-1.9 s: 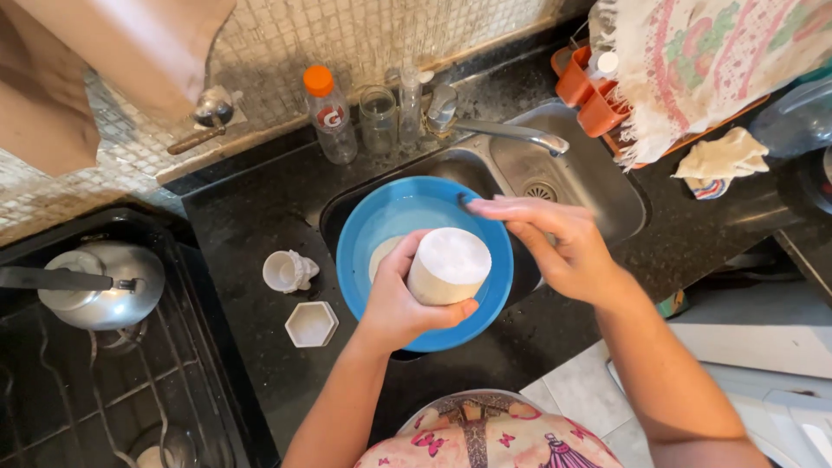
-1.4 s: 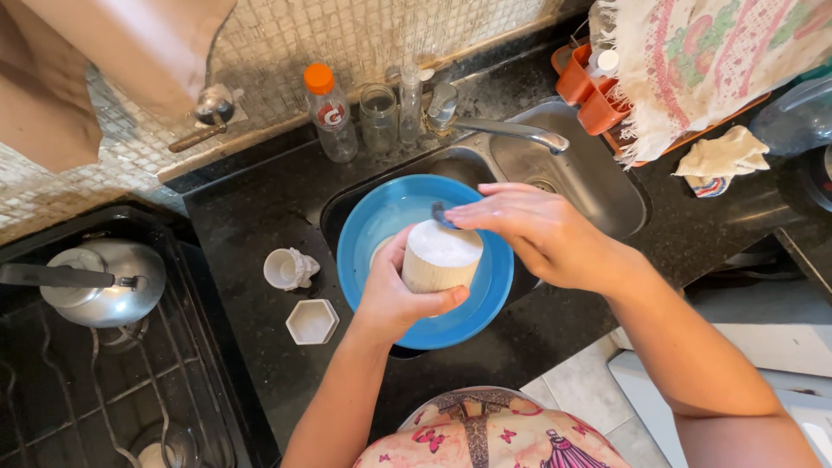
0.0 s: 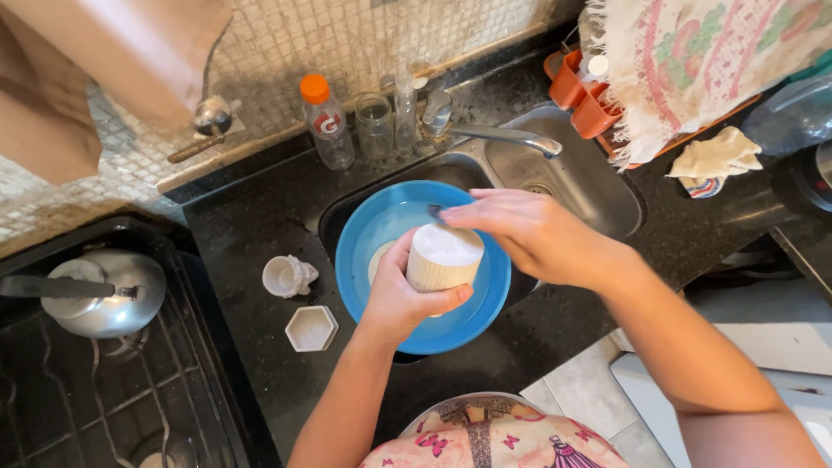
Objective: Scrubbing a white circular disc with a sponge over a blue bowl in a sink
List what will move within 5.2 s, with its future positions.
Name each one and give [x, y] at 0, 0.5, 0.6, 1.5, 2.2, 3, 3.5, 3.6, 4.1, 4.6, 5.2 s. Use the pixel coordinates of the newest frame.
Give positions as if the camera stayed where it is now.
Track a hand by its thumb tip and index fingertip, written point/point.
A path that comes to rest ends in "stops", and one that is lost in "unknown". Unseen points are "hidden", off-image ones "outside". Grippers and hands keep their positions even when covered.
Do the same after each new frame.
small black scrubbing pad: [438, 212] [447, 212] [440, 210] [457, 206] [463, 206] [482, 198] [458, 218] [457, 202] [459, 213] [473, 217] [473, 225]
left hand: [473, 296]/[450, 243] [474, 294]/[451, 244] [475, 294]/[451, 241] [465, 273]/[428, 222] [461, 262]/[424, 213] [466, 276]/[428, 223] [459, 266]/[413, 214] [462, 265]/[415, 216] [467, 263]/[419, 218] [452, 256]/[414, 220] [444, 256]/[414, 218]
right hand: [485, 221]/[445, 224] [495, 222]/[455, 225] [490, 221]/[448, 223] [498, 229]/[463, 219] [493, 235]/[463, 217] [511, 223]/[488, 209] [497, 234]/[465, 229] [488, 224]/[458, 212] [489, 242]/[461, 227] [501, 248]/[478, 228] [498, 257]/[474, 241]

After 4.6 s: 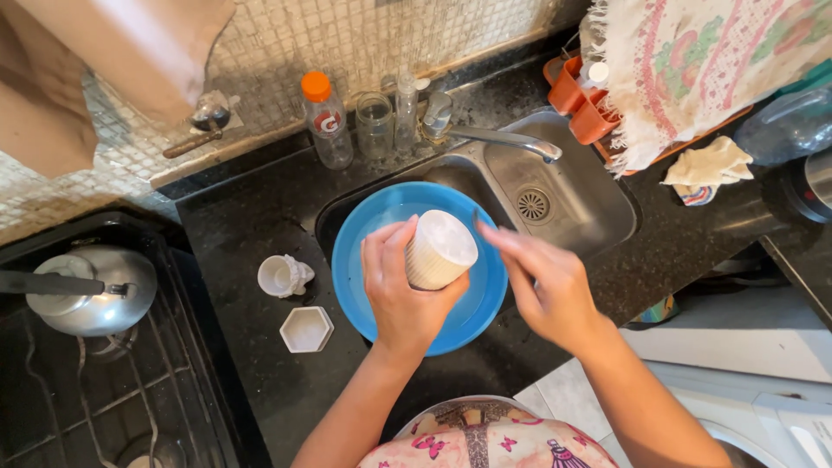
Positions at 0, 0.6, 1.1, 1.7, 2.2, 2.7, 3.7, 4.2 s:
small black scrubbing pad: [477, 220] [477, 228] [475, 220] [456, 213] [521, 223] [491, 215] [467, 236] [485, 222]
left hand: [454, 259]/[418, 222] [445, 258]/[417, 220] [452, 258]/[415, 218] [449, 259]/[415, 219] [463, 262]/[409, 214] [464, 306]/[439, 231] [466, 289]/[441, 230] [468, 290]/[443, 230]
right hand: [504, 252]/[482, 231] [500, 261]/[477, 244] [499, 252]/[476, 238] [485, 237]/[459, 223] [541, 236]/[535, 209] [511, 257]/[497, 246] [503, 273]/[468, 259] [519, 265]/[483, 247]

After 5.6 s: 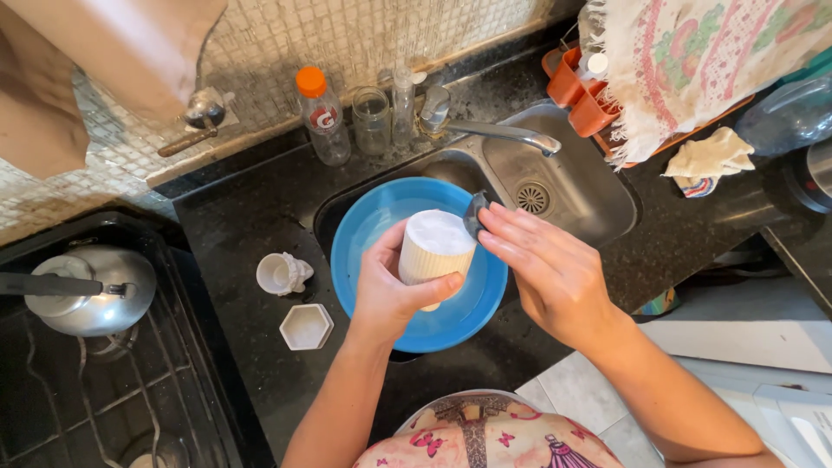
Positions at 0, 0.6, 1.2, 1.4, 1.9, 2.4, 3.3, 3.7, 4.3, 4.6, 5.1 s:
white ribbed vase: [435, 254] [434, 252] [439, 258] [434, 256] [433, 253] [436, 257] [435, 266] [415, 254] [425, 252] [428, 244] [429, 244]
small black scrubbing pad: [476, 213] [475, 214] [497, 194] [465, 206] [459, 209] [461, 207] [510, 207] [549, 306] [556, 312] stops
left hand: [466, 283]/[437, 223] [464, 281]/[434, 221] [457, 259]/[457, 223] [470, 275]/[445, 229] [470, 279]/[434, 225] [470, 284]/[442, 226] [463, 301]/[450, 233] [441, 278]/[413, 236] [438, 271]/[414, 244] [445, 260]/[424, 240] [446, 242]/[431, 238]
right hand: [509, 250]/[476, 236] [507, 255]/[474, 239] [524, 223]/[494, 215] [498, 235]/[468, 229] [492, 244]/[459, 233] [502, 244]/[461, 232] [529, 234]/[507, 224] [556, 341]/[553, 310] [445, 229]/[429, 233] [425, 220]/[418, 226] [450, 229]/[447, 235]

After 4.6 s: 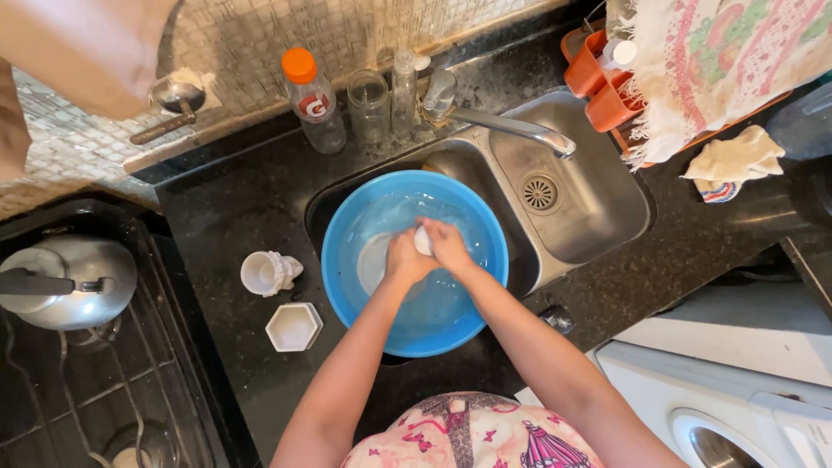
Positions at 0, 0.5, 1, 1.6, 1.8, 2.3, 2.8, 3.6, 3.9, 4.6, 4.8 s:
white ribbed vase: [424, 242] [425, 245] [418, 240] [419, 251] [424, 266] [426, 257] [426, 264] [437, 286] [437, 288] [439, 260] [426, 263]
small black scrubbing pad: [556, 320] [556, 320] [556, 320] [551, 326] [540, 285] [491, 241] [481, 236] [453, 229] [440, 252] [512, 238] [509, 259]
left hand: [441, 260]/[421, 237] [442, 245]/[427, 237] [403, 220]/[425, 234] [448, 289]/[409, 225] [449, 301]/[419, 229] [454, 287]/[437, 237] [468, 306]/[444, 235] [468, 337]/[454, 277] [460, 333]/[455, 281] [431, 294]/[422, 252] [430, 292]/[414, 249]
right hand: [422, 217]/[415, 222] [447, 230]/[445, 235] [550, 291]/[545, 282] [542, 312]/[560, 317] [542, 282]/[549, 278] [496, 260]/[519, 260] [467, 237]/[480, 220] [458, 237]/[446, 231] [449, 245]/[418, 247] [520, 251]/[505, 237] [499, 264]/[497, 255]

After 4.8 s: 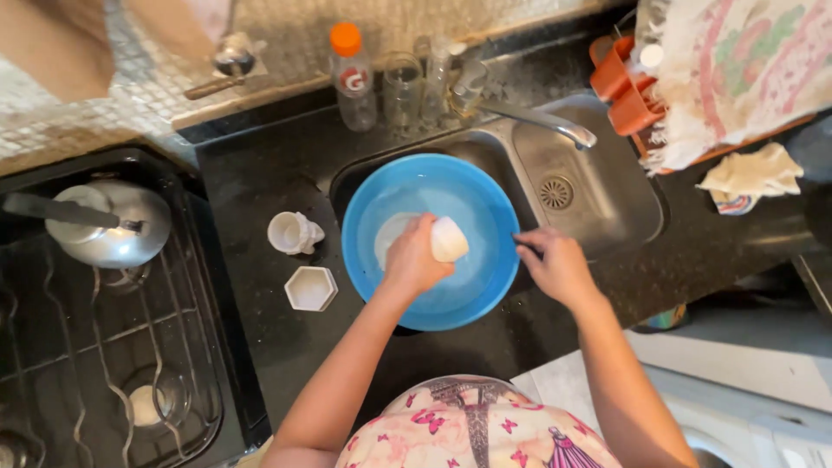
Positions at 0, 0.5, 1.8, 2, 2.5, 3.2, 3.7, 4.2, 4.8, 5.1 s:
white ribbed vase: [446, 241] [443, 234] [305, 193] [310, 195] [305, 193] stops
small black scrubbing pad: [526, 244] [563, 284] [531, 278] [523, 275] [517, 278] [527, 282] [519, 284] [512, 279] [524, 251] [537, 226]
white marbled circular disc: [393, 241] [393, 241] [393, 241] [393, 241] [393, 241] [408, 244] [410, 246] [452, 215] [446, 199] [450, 201]
left hand: [448, 267]/[436, 226] [463, 244]/[461, 237] [298, 206]/[289, 178] [306, 209]/[295, 180] [306, 200]/[282, 176] [433, 253]/[428, 218] [427, 285]/[428, 218] [470, 243]/[432, 178] [402, 188]/[438, 175] [400, 187]/[440, 172]
right hand: [517, 248]/[515, 239] [550, 286]/[553, 279] [525, 276]/[527, 271] [517, 274]/[519, 269] [513, 278]/[515, 272] [521, 281]/[522, 276] [513, 282]/[514, 277] [504, 279]/[505, 274] [514, 256]/[524, 240] [528, 231]/[543, 215]

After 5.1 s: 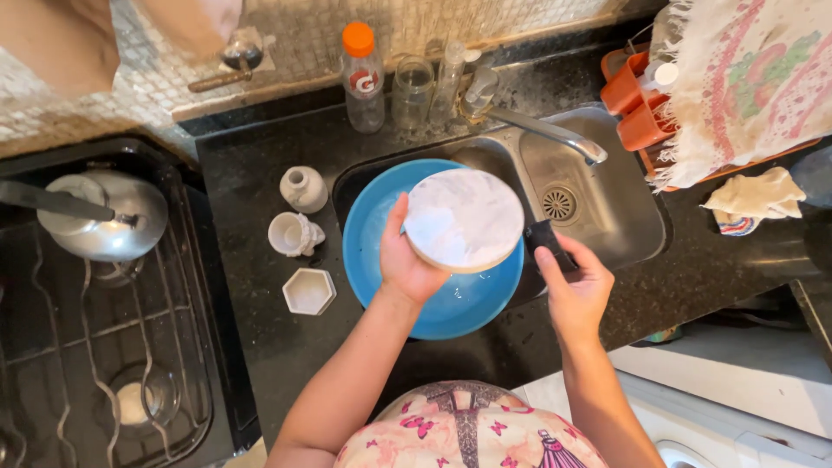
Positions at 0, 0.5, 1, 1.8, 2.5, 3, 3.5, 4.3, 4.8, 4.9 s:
small black scrubbing pad: [546, 244] [558, 263] [562, 262] [543, 212] [530, 225] [496, 208] [498, 218] [541, 201] [507, 222] [508, 231]
white marbled circular disc: [464, 220] [479, 236] [477, 239] [481, 248] [471, 260] [473, 252] [477, 252] [476, 256] [477, 268] [477, 268]
left hand: [408, 196]/[449, 183] [418, 214]/[448, 199] [415, 214]/[451, 193] [391, 235]/[490, 229] [469, 286]/[451, 208] [473, 293]/[459, 204] [477, 295]/[468, 206] [467, 290]/[457, 204] [470, 295]/[463, 208] [473, 293]/[464, 208]
right hand: [536, 248]/[552, 232] [541, 261]/[555, 246] [547, 262]/[563, 247] [560, 197]/[556, 207] [506, 228]/[526, 222] [492, 220]/[490, 212] [495, 227]/[492, 221] [539, 210]/[539, 199] [509, 229]/[497, 223] [501, 231]/[488, 227]

